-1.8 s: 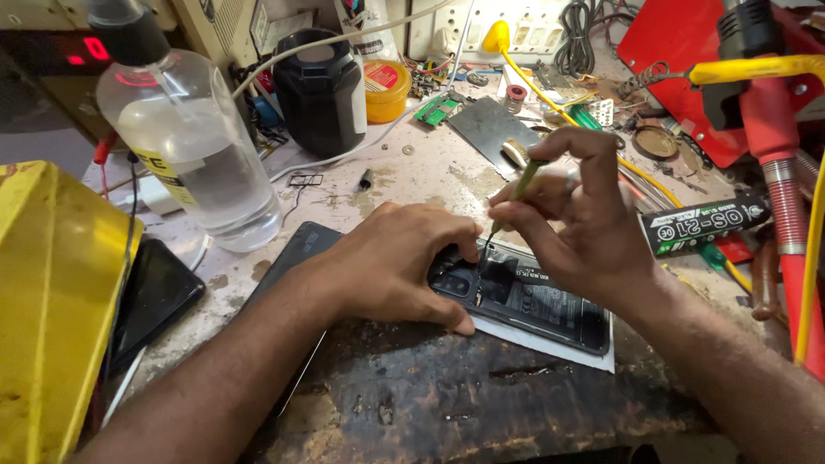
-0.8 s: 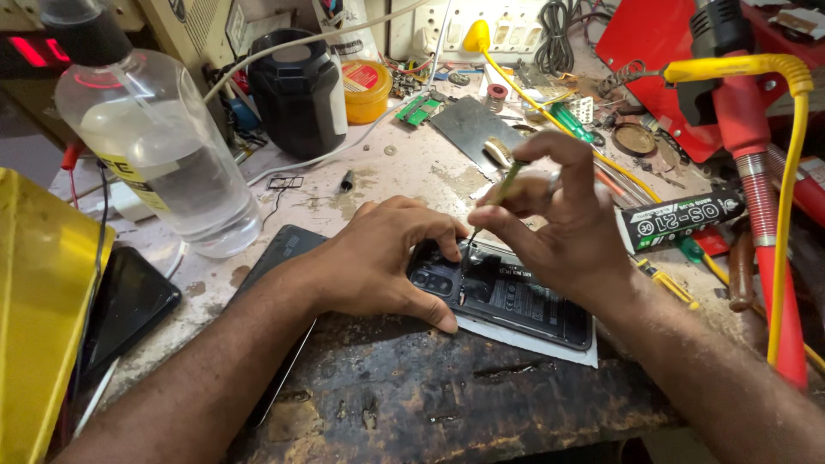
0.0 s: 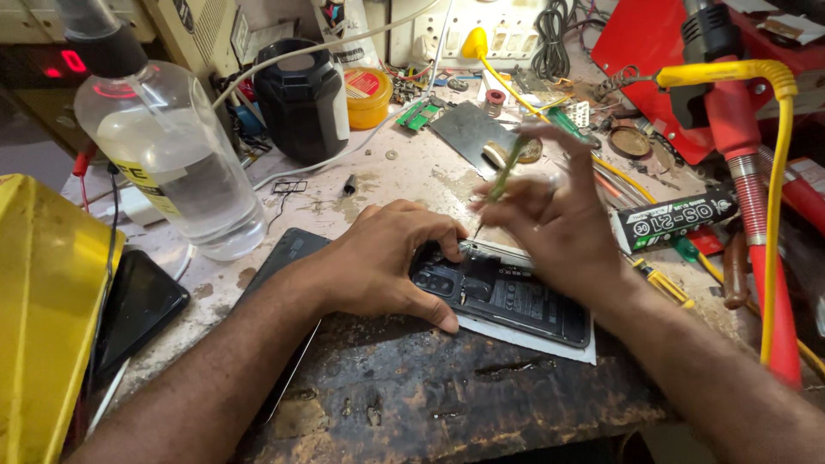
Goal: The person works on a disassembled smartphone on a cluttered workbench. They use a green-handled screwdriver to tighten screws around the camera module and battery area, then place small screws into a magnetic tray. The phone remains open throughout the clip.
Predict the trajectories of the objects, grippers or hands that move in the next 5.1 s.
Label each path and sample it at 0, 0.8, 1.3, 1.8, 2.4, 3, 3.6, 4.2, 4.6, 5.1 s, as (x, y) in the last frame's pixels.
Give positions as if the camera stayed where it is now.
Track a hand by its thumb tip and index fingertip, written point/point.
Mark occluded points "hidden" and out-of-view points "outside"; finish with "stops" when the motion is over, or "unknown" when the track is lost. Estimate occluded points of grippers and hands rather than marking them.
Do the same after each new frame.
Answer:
green-handled screwdriver: (501, 179) (535, 168) (507, 187) (488, 201) (482, 210) (488, 208) (490, 208) (486, 218) (481, 224) (482, 217)
left hand: (452, 334)/(450, 260) (448, 330)/(450, 261) (444, 333)/(448, 261) (447, 325)/(446, 261) (454, 286)/(449, 258) (453, 287)/(456, 249) (453, 289)/(453, 267) (454, 288)/(453, 264) (453, 286)/(453, 238) (478, 288)/(461, 248)
right hand: (495, 201)/(543, 129) (514, 193)/(561, 120) (492, 219)/(541, 133) (476, 239)/(513, 155) (474, 247)/(505, 167) (479, 244)/(514, 163) (483, 241)/(517, 163) (479, 248)/(511, 177) (477, 246)/(506, 182) (481, 240)/(514, 177)

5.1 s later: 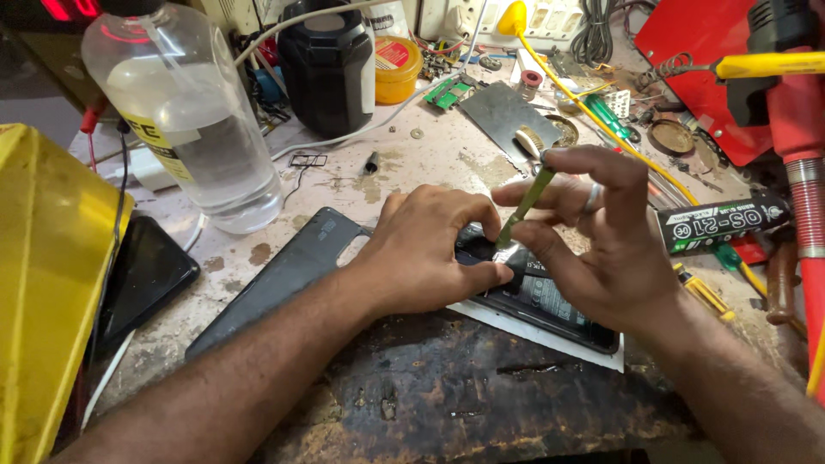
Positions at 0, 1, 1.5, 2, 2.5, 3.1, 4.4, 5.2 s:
green-handled screwdriver: (525, 206) (526, 214) (517, 210) (616, 164) (606, 170) (623, 156) (529, 196) (540, 217)
opened black smartphone: (530, 285) (530, 285) (530, 285) (530, 285) (530, 285) (536, 267) stops
left hand: (509, 282)/(491, 238) (483, 317)/(497, 242) (480, 324)/(496, 247) (479, 326)/(501, 252) (480, 324)/(504, 248) (490, 302)/(488, 190) (475, 267)/(498, 213) (476, 267)/(494, 227)
right hand: (519, 231)/(567, 165) (511, 246)/(555, 177) (503, 248)/(548, 172) (585, 194)/(658, 120) (574, 201)/(638, 125) (581, 185)/(672, 99) (508, 241)/(562, 139) (527, 241)/(582, 176)

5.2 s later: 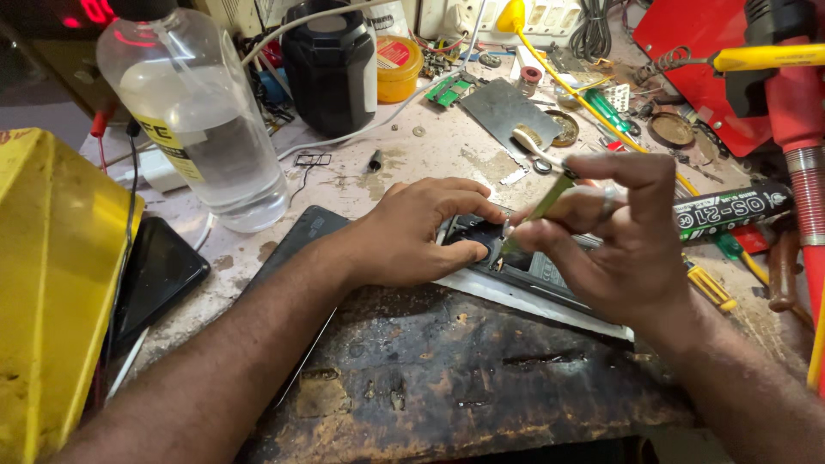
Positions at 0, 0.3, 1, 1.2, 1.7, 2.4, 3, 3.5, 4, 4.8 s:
green-handled screwdriver: (540, 209) (537, 222) (524, 220) (522, 229) (536, 204) (602, 150) (608, 146) (534, 123) (511, 138) (507, 140)
left hand: (478, 259)/(496, 221) (479, 260)/(497, 223) (476, 262)/(494, 221) (472, 259)/(498, 220) (483, 278)/(498, 223) (486, 309)/(511, 198) (450, 307)/(469, 193) (456, 303)/(467, 199) (455, 303)/(464, 198) (462, 297)/(465, 198)
right hand: (527, 232)/(580, 167) (500, 255)/(563, 181) (502, 262)/(552, 188) (503, 263)/(546, 197) (521, 235)/(590, 150) (575, 177)/(639, 94) (578, 175)/(648, 90) (510, 164)/(573, 58) (492, 172)/(545, 74) (484, 179)/(539, 78)

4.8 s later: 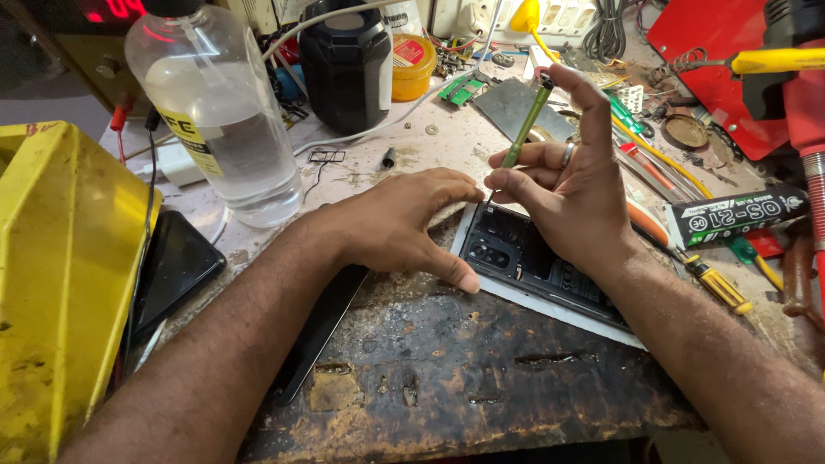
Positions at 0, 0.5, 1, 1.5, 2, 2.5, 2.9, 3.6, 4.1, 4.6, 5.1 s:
green-handled screwdriver: (520, 139) (517, 141) (524, 136) (522, 138) (514, 143) (518, 149) (514, 155) (508, 155) (569, 110) (620, 142) (604, 149)
left hand: (473, 294)/(476, 197) (477, 203)/(474, 197) (477, 208)/(473, 201) (471, 206)/(471, 200) (470, 211)/(479, 190) (477, 293)/(478, 141) (480, 289)/(482, 151) (472, 284)/(475, 148) (468, 288)/(475, 145) (468, 292)/(485, 193) (469, 290)/(481, 191)
right hand: (496, 178)/(552, 78) (499, 180)/(550, 82) (498, 173)/(559, 73) (495, 174)/(554, 75) (486, 183)/(539, 88) (504, 167)/(555, 108) (502, 158)/(549, 104) (498, 189)/(530, 110) (554, 129)/(621, 31) (592, 171)/(668, 89) (577, 182)/(637, 102)

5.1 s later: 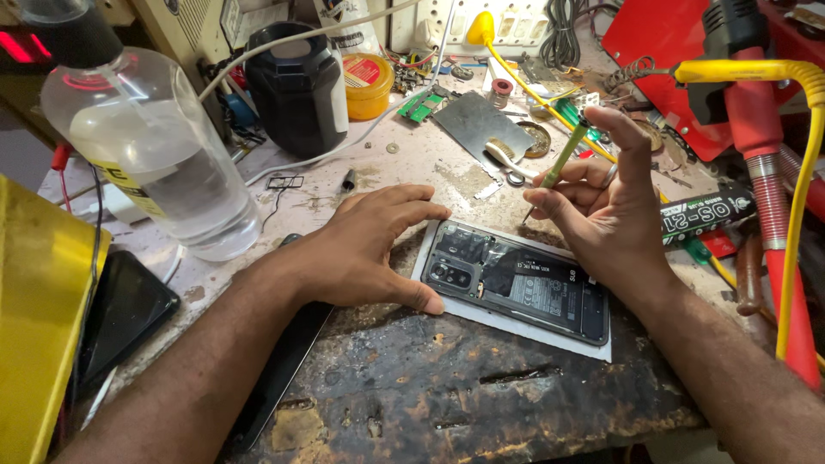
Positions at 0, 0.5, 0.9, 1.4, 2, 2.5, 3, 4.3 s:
green-handled screwdriver: (558, 165) (559, 165) (508, 164) (455, 182) (452, 189) (441, 204) (444, 207) (436, 219)
left hand: (434, 313)/(443, 211) (431, 317)/(443, 209) (427, 317)/(441, 213) (425, 318)/(448, 217) (430, 316)/(438, 219) (429, 316)/(439, 219) (445, 292)/(439, 218) (444, 292)/(424, 242)
right hand: (536, 198)/(585, 120) (537, 192)/(595, 108) (492, 199)/(541, 105) (439, 218)/(482, 117) (438, 226)/(474, 131) (433, 244)/(457, 159) (446, 230)/(469, 172) (436, 243)/(455, 186)

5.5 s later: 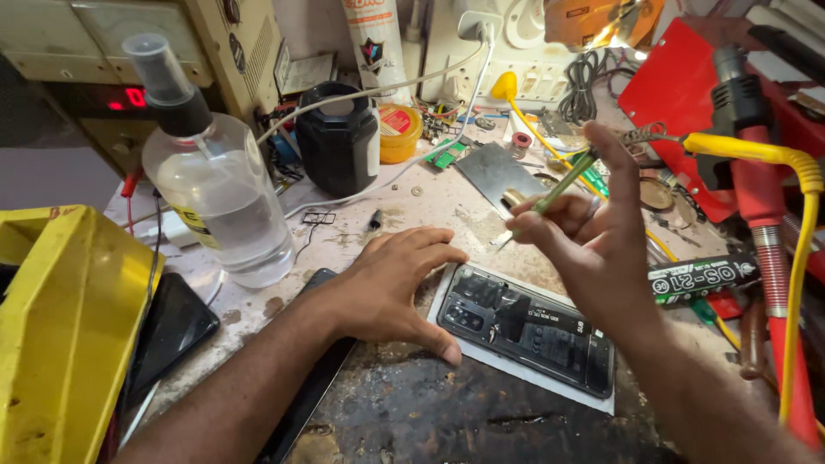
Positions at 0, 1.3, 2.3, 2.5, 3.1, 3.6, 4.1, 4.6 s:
green-handled screwdriver: (552, 195) (495, 137) (443, 133) (439, 133) (478, 116) (578, 262) (635, 301) (568, 329)
left hand: (452, 361)/(462, 255) (448, 352)/(467, 252) (446, 352)/(464, 251) (446, 352)/(463, 251) (445, 353)/(464, 254) (443, 353)/(458, 254) (456, 305)/(456, 250) (451, 274)/(474, 263)
right hand: (529, 227)/(588, 143) (486, 160)/(481, 151) (440, 162)/(444, 129) (433, 158)/(443, 131) (460, 127)/(468, 124) (566, 270)/(558, 248) (613, 308)/(618, 283) (560, 340)/(558, 303)

